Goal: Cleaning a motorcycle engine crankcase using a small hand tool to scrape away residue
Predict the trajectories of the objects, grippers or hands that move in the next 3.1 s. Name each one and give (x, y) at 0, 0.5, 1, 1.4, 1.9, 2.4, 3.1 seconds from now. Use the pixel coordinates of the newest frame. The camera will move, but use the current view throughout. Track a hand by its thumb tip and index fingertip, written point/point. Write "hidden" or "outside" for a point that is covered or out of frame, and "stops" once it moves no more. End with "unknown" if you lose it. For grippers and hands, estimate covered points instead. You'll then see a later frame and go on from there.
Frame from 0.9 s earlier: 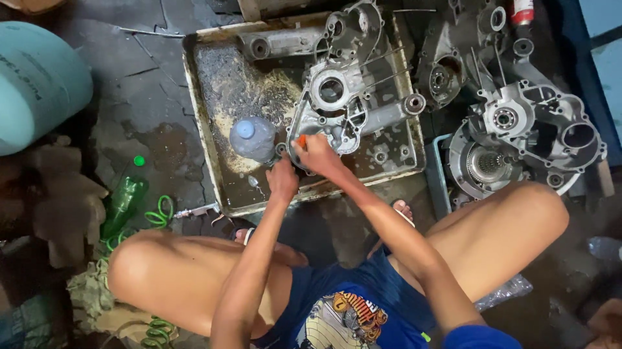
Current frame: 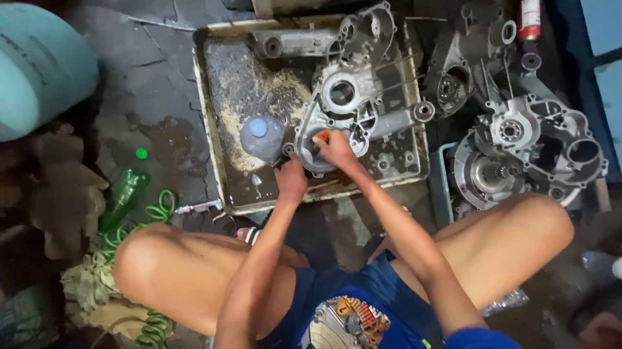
right hand: (314, 139)/(315, 140) (311, 141)/(310, 145) (312, 138)/(317, 142) (314, 137)/(319, 143) (309, 155)/(312, 158) (313, 154)/(316, 158) (308, 146)/(311, 148)

